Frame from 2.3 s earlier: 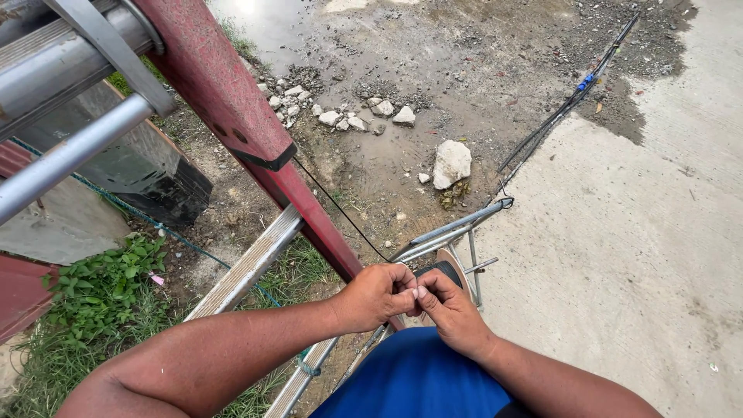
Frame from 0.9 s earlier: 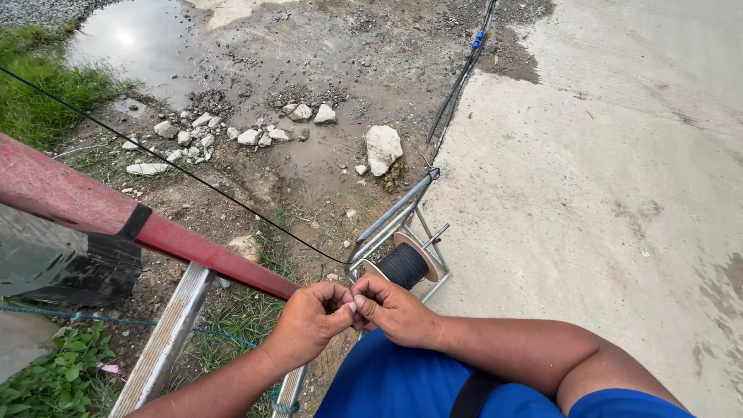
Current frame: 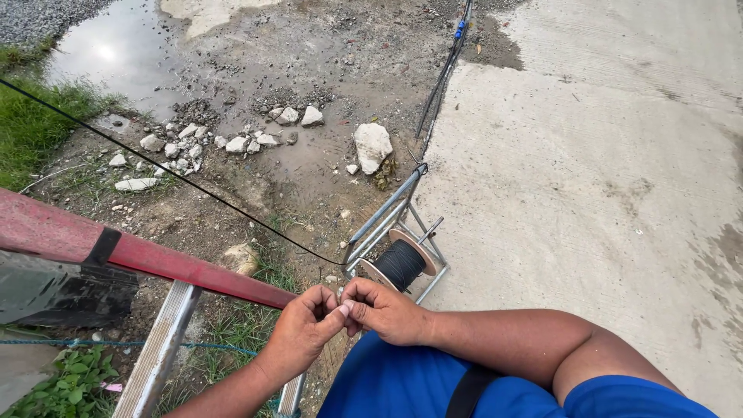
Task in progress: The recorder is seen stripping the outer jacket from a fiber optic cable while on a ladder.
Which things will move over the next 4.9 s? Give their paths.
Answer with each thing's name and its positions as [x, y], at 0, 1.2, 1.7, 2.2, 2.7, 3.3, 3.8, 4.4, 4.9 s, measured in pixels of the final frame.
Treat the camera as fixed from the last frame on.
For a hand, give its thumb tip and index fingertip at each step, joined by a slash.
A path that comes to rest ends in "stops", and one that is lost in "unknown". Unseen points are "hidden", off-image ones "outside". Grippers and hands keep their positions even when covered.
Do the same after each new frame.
left hand: [347, 310]/[338, 316] [343, 300]/[349, 307] [347, 304]/[351, 306] [348, 302]/[349, 304] [348, 301]/[349, 304] [348, 299]/[349, 302] [346, 297]/[346, 299] [348, 301]/[348, 305] [347, 301]/[351, 306]

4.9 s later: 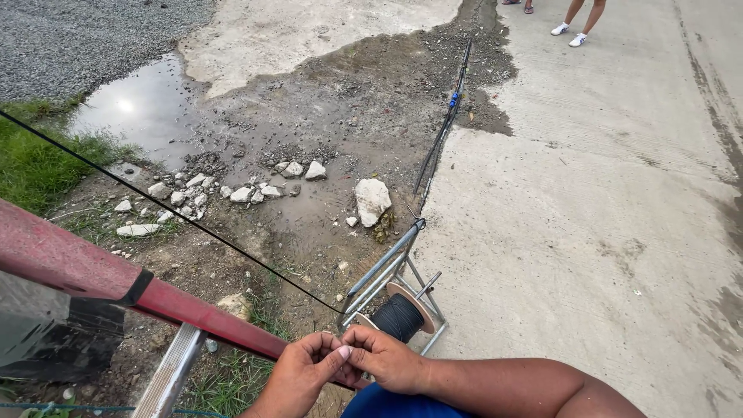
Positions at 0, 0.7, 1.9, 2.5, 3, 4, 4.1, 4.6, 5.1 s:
left hand: [343, 350]/[346, 355] [344, 352]/[346, 356] [344, 351]/[346, 356] [342, 352]/[346, 357] [343, 352]/[347, 357] [345, 350]/[348, 354] [346, 350]/[348, 354] [345, 351]/[348, 355] [346, 335]/[345, 338]

